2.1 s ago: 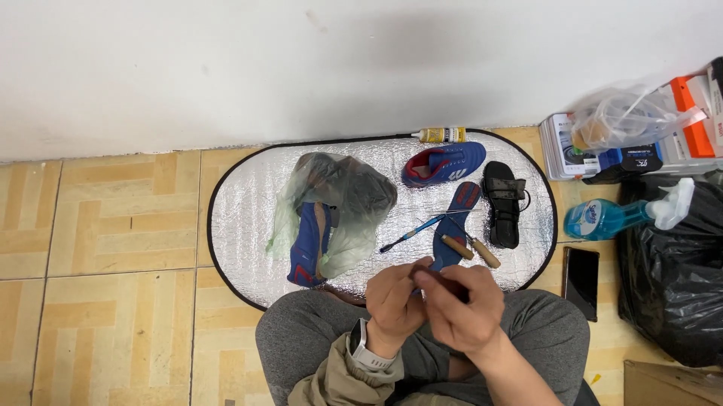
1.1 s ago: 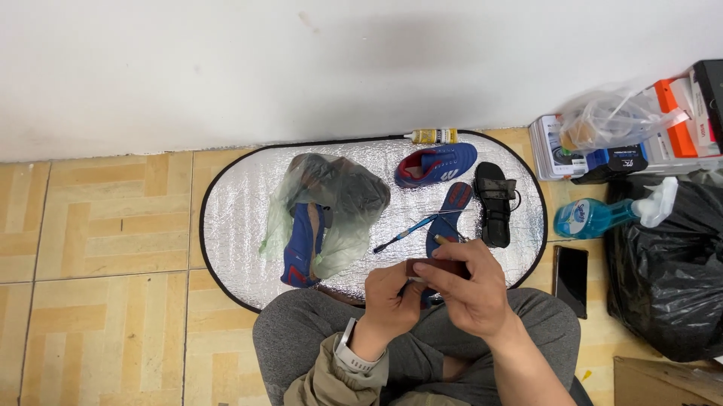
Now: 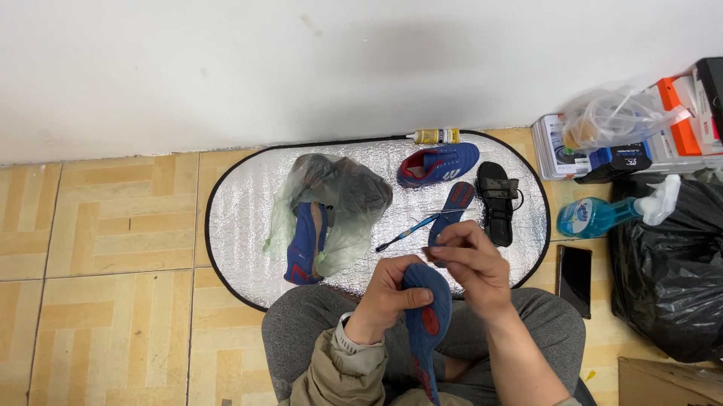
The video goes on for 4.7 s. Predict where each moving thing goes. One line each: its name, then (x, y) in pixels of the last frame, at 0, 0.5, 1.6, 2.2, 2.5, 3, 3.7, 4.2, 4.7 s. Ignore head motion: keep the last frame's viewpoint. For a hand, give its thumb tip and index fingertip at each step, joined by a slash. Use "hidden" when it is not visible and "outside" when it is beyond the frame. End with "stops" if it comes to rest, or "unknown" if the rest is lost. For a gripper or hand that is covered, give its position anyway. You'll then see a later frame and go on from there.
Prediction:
blue insole: (426, 327) (424, 333) (426, 336) (421, 330) (413, 295) (432, 299) (420, 306) (432, 313) (406, 319)
brown sandpaper strip: (444, 251) (451, 271) (451, 279) (465, 249) (440, 275) (458, 259) (455, 288) (469, 260) (457, 309)
left hand: (431, 297)/(429, 286) (437, 307)/(437, 293) (439, 310)/(439, 300) (433, 303)/(435, 287) (421, 287)/(427, 283) (427, 303)/(434, 284) (431, 295)/(429, 282) (436, 305)/(437, 299) (414, 270)/(415, 235)
right hand: (447, 266)/(435, 257) (456, 279)/(443, 273) (457, 286)/(445, 285) (461, 264)/(453, 253) (428, 283)/(420, 272) (447, 275)/(442, 258) (436, 291)/(435, 282) (455, 268)/(455, 254) (447, 317)/(440, 310)

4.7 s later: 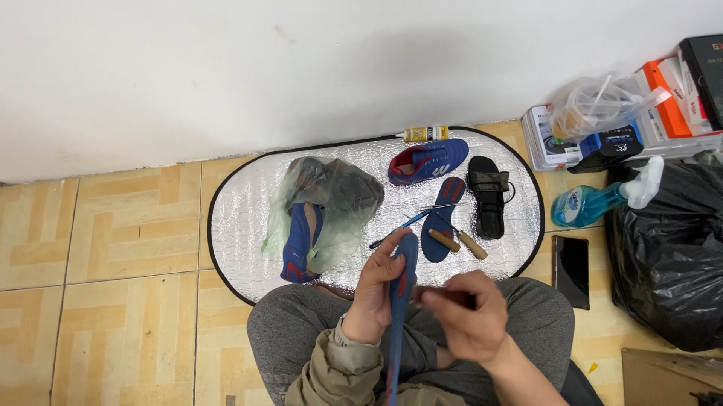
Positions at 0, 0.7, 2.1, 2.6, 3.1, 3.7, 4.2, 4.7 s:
blue insole: (399, 310) (405, 323) (408, 323) (415, 331) (426, 325) (426, 323) (434, 312) (432, 279)
brown sandpaper strip: (443, 297) (452, 276) (444, 299) (436, 272) (446, 241) (452, 260) (464, 250) (460, 238)
left hand: (405, 262)/(407, 230) (415, 284)/(426, 258) (416, 293)/(432, 267) (421, 287)/(440, 269) (412, 288)/(449, 272) (404, 284)/(445, 288) (418, 295)/(449, 262) (415, 261)/(440, 228)
right hand: (434, 305)/(426, 299) (436, 276)/(432, 270) (432, 308)/(424, 303) (430, 283)/(422, 274) (444, 254)/(431, 241) (446, 267)/(434, 254) (457, 257)/(449, 242) (452, 248)/(446, 232)

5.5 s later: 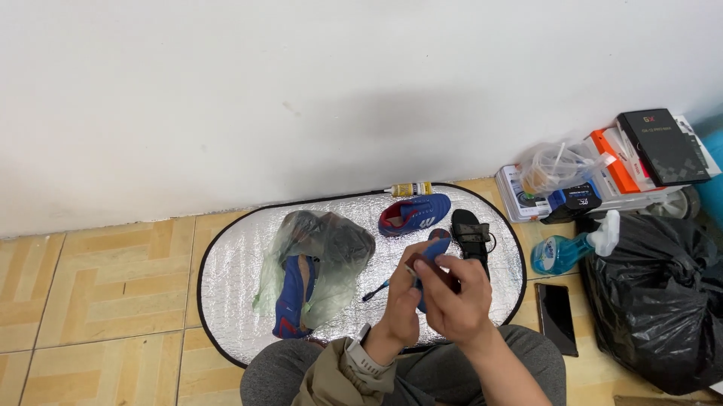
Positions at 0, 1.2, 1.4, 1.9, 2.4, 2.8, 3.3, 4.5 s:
blue insole: (427, 271) (415, 290) (410, 296) (408, 315) (406, 322) (409, 327) (422, 324) (418, 330)
brown sandpaper strip: (435, 272) (458, 241) (426, 268) (464, 271) (459, 307) (467, 252) (455, 249) (459, 245)
left hand: (421, 293)/(439, 242) (419, 288)/(429, 253) (416, 288)/(428, 254) (411, 286)/(426, 273) (414, 304)/(427, 293) (421, 312)/(429, 300) (426, 305)/(431, 274) (428, 311)/(427, 260)
right hand: (449, 268)/(444, 258) (447, 246)/(444, 232) (416, 273)/(411, 264) (462, 279)/(454, 268) (459, 315)/(442, 313) (466, 260)/(457, 249) (448, 255)/(440, 241) (463, 257)/(453, 240)

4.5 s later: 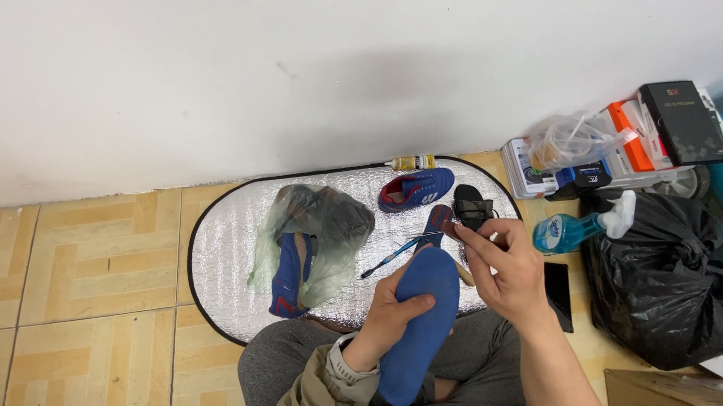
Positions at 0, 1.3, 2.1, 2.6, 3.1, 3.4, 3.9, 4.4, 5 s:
blue insole: (421, 323) (426, 328) (425, 327) (436, 302) (419, 292) (426, 303) (435, 308) stops
brown sandpaper strip: (468, 235) (450, 238) (448, 239) (430, 239) (423, 266) (426, 272) (435, 258) (428, 258) (450, 246)
left hand: (433, 304)/(431, 249) (434, 307)/(441, 269) (430, 305)/(437, 277) (425, 291)/(413, 319) (409, 274)/(420, 248) (414, 290)/(428, 260) (415, 289)/(422, 250) stops
right hand: (471, 248)/(461, 230) (429, 258)/(424, 229) (428, 256)/(422, 229) (421, 255)/(406, 249) (425, 276)/(422, 260) (417, 279)/(408, 264) (426, 262)/(421, 249) (420, 262)/(415, 247) (439, 248)/(438, 234)

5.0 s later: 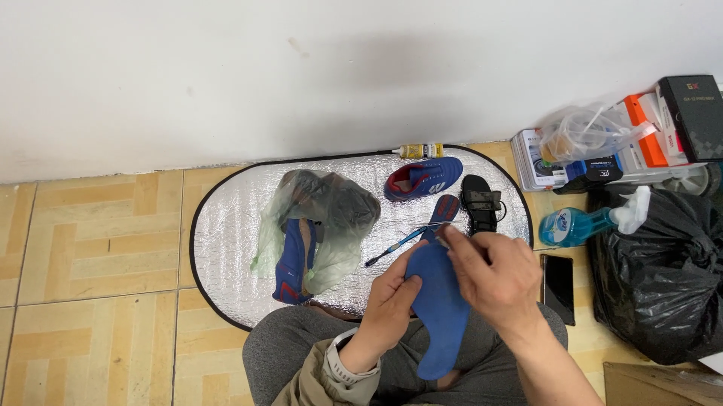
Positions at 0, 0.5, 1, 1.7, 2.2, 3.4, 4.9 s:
blue insole: (441, 307) (430, 315) (434, 289) (443, 291) (429, 307) (438, 300) (430, 299)
brown sandpaper strip: (463, 242) (439, 276) (450, 248) (465, 251) (469, 255) (464, 239) (443, 264)
left hand: (418, 283)/(429, 244) (415, 283)/(428, 244) (425, 286)/(429, 253) (425, 293)/(440, 263) (414, 282)/(428, 251) (421, 290)/(435, 260) (415, 285)/(423, 252)
right hand: (451, 244)/(452, 229) (429, 280)/(423, 264) (440, 253)/(435, 237) (457, 256)/(454, 237) (464, 267)/(461, 259) (450, 236)/(451, 234) (443, 269)/(439, 262)

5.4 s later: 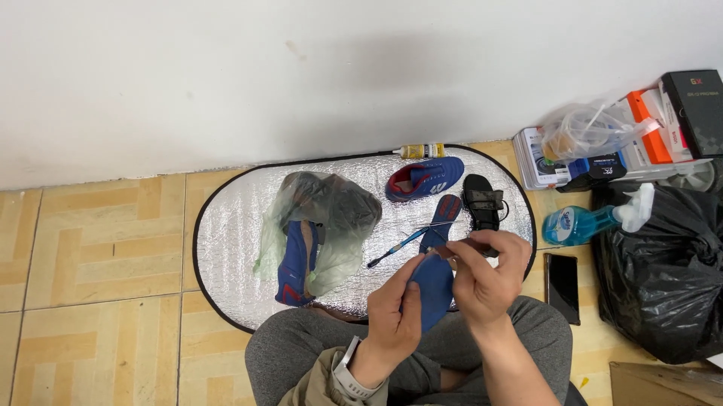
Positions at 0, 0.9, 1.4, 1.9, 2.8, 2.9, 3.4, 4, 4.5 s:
blue insole: (433, 293) (430, 289) (429, 289) (414, 299) (438, 285) (437, 281) (435, 269) (430, 275) (433, 279)
brown sandpaper strip: (461, 248) (470, 242) (447, 256) (471, 250) (455, 265) (453, 258) (435, 242) (428, 252) (435, 252)
left hand: (414, 287)/(422, 257) (413, 287)/(421, 257) (415, 286)/(421, 254) (395, 274)/(398, 241) (411, 287)/(425, 257) (415, 288)/(425, 262) (416, 299)/(423, 253) (415, 299)/(423, 253) (417, 303)/(431, 257)
right hand: (452, 249)/(450, 245) (460, 241)/(458, 235) (444, 261)/(436, 252) (461, 249)/(464, 246) (467, 274)/(464, 270) (470, 263)/(465, 264) (447, 237)/(435, 236) (437, 248)/(426, 244) (445, 247)/(433, 246)

